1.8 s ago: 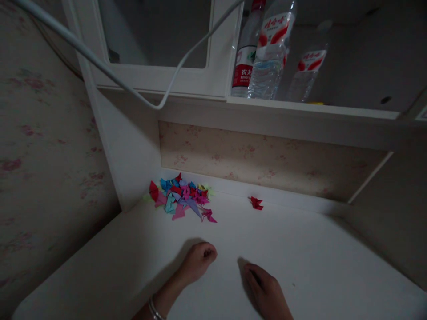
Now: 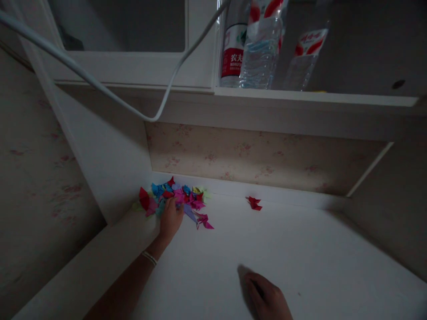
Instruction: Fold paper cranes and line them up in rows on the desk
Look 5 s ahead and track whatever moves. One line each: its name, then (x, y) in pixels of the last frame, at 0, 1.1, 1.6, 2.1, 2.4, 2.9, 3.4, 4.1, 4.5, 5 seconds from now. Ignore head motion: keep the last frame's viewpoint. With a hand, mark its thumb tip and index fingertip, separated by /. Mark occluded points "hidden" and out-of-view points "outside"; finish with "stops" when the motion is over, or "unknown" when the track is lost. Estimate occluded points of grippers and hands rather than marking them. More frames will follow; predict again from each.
magenta paper crane: (179, 196) (171, 220) (172, 220) (172, 222) (173, 227) (173, 227) (176, 222) (175, 232) stops
left hand: (182, 204)/(180, 198) (172, 226)/(170, 218) (171, 228)/(171, 226) (169, 232)/(170, 236) (167, 235)/(166, 240) (166, 236)/(167, 240) (171, 220)/(172, 225) (181, 190)/(177, 188) unknown

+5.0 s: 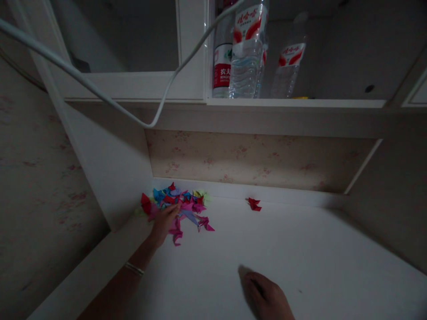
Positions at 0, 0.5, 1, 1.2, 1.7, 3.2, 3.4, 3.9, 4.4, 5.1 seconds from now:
magenta paper crane: (186, 206) (220, 250) (227, 259) (230, 242) (258, 219) (256, 210) stops
left hand: (180, 207)/(182, 206) (215, 249)/(214, 245) (219, 258)/(218, 259) (224, 241)/(224, 243) (252, 217)/(255, 217) (248, 219)/(249, 217) (229, 241)/(234, 240) (202, 267)/(204, 264) (203, 269)/(207, 268) (202, 264)/(205, 264)
right hand: (247, 280)/(242, 280) (235, 258)/(230, 254) (240, 258)/(234, 260) (247, 255)/(242, 254) (235, 262)/(228, 267) (235, 267)/(229, 273) (234, 267)/(229, 275) (231, 272)/(227, 278) (229, 272)/(224, 278) (208, 240)/(201, 233)

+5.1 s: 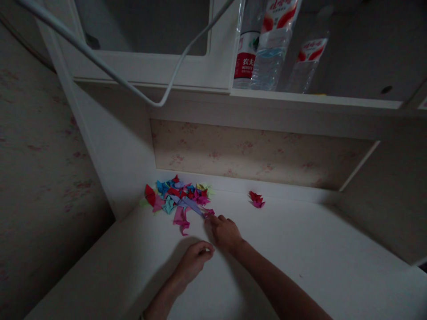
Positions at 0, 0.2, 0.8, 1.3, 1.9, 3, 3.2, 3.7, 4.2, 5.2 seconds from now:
magenta paper crane: (209, 214) (213, 213) (229, 236) (223, 251) (236, 238) (262, 214) stops
left hand: (212, 252)/(214, 252) (212, 253)/(214, 253) (212, 249)/(213, 249) (219, 254)/(218, 261) (217, 250)/(216, 256) (217, 248)/(214, 257) (217, 248)/(214, 256) (216, 248)/(214, 255) (216, 248)/(214, 256) (175, 228)/(173, 219)
right hand: (216, 230)/(208, 224) (217, 226)/(208, 217) (235, 236)/(232, 233) (230, 248)/(228, 244) (242, 235)/(239, 236) (267, 214)/(266, 214) (267, 214)/(265, 213) (266, 214)/(265, 214) (272, 217)/(273, 214) (255, 257)/(251, 263)

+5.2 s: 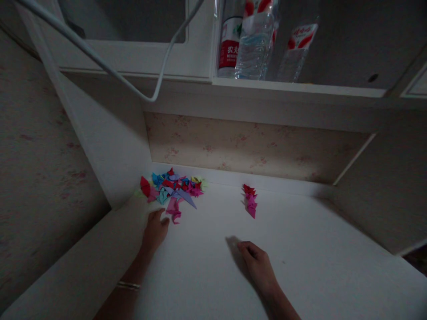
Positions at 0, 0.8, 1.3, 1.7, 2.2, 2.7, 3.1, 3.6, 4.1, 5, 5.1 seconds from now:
magenta paper crane: (175, 215) (186, 215) (185, 216) (191, 217) (220, 249) (221, 249) (225, 245) (223, 245) (224, 246) (252, 224) (253, 222)
left hand: (167, 216)/(166, 208) (183, 220)/(185, 217) (182, 222)/(185, 210) (188, 220)/(189, 212) (216, 240)/(213, 226) (218, 241)/(213, 230) (219, 243)/(220, 249) (218, 243)/(217, 252) (218, 245)/(219, 251) (247, 224)/(247, 229) (248, 222)/(249, 229)
right hand: (239, 243)/(236, 249) (237, 244)/(235, 250) (236, 244)/(234, 251) (236, 244)/(234, 251) (229, 250)/(221, 245) (227, 248)/(222, 250) (230, 245)/(226, 245) (229, 246)/(225, 247) (230, 246)/(225, 251) (231, 265)/(222, 265) (231, 265)/(221, 264)

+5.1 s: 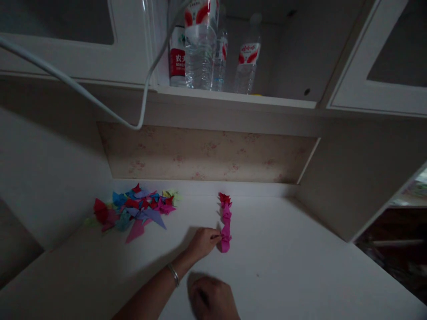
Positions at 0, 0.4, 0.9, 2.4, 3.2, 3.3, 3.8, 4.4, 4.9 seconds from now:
left hand: (221, 238)/(222, 246) (224, 233)/(225, 239) (224, 233)/(227, 233) (169, 282)/(173, 280) stops
right hand: (201, 298)/(189, 299) (200, 295)/(189, 295) (199, 294)/(189, 294) (198, 294)/(190, 299) (200, 287)/(196, 294) (200, 286)/(197, 294) (201, 283)/(198, 288) (207, 276)/(206, 282) (206, 275)/(204, 279)

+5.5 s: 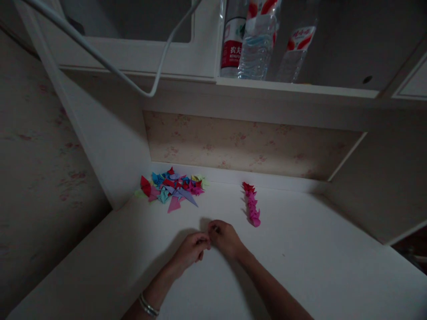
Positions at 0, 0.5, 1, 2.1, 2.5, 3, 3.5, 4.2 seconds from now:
lavender folded paper: (188, 196) (185, 194) (197, 198) (217, 238) (218, 238) (244, 238) (256, 231) (256, 235)
left hand: (208, 245)/(211, 244) (208, 245)/(212, 243) (206, 234)/(209, 234) (211, 240)/(212, 246) stops
right hand: (212, 229)/(207, 231) (192, 206)/(194, 202) (213, 209)/(209, 209) (234, 241)/(230, 243) (233, 241)/(229, 244) (261, 238)/(259, 244) (273, 234)/(270, 236) (272, 235)/(269, 232)

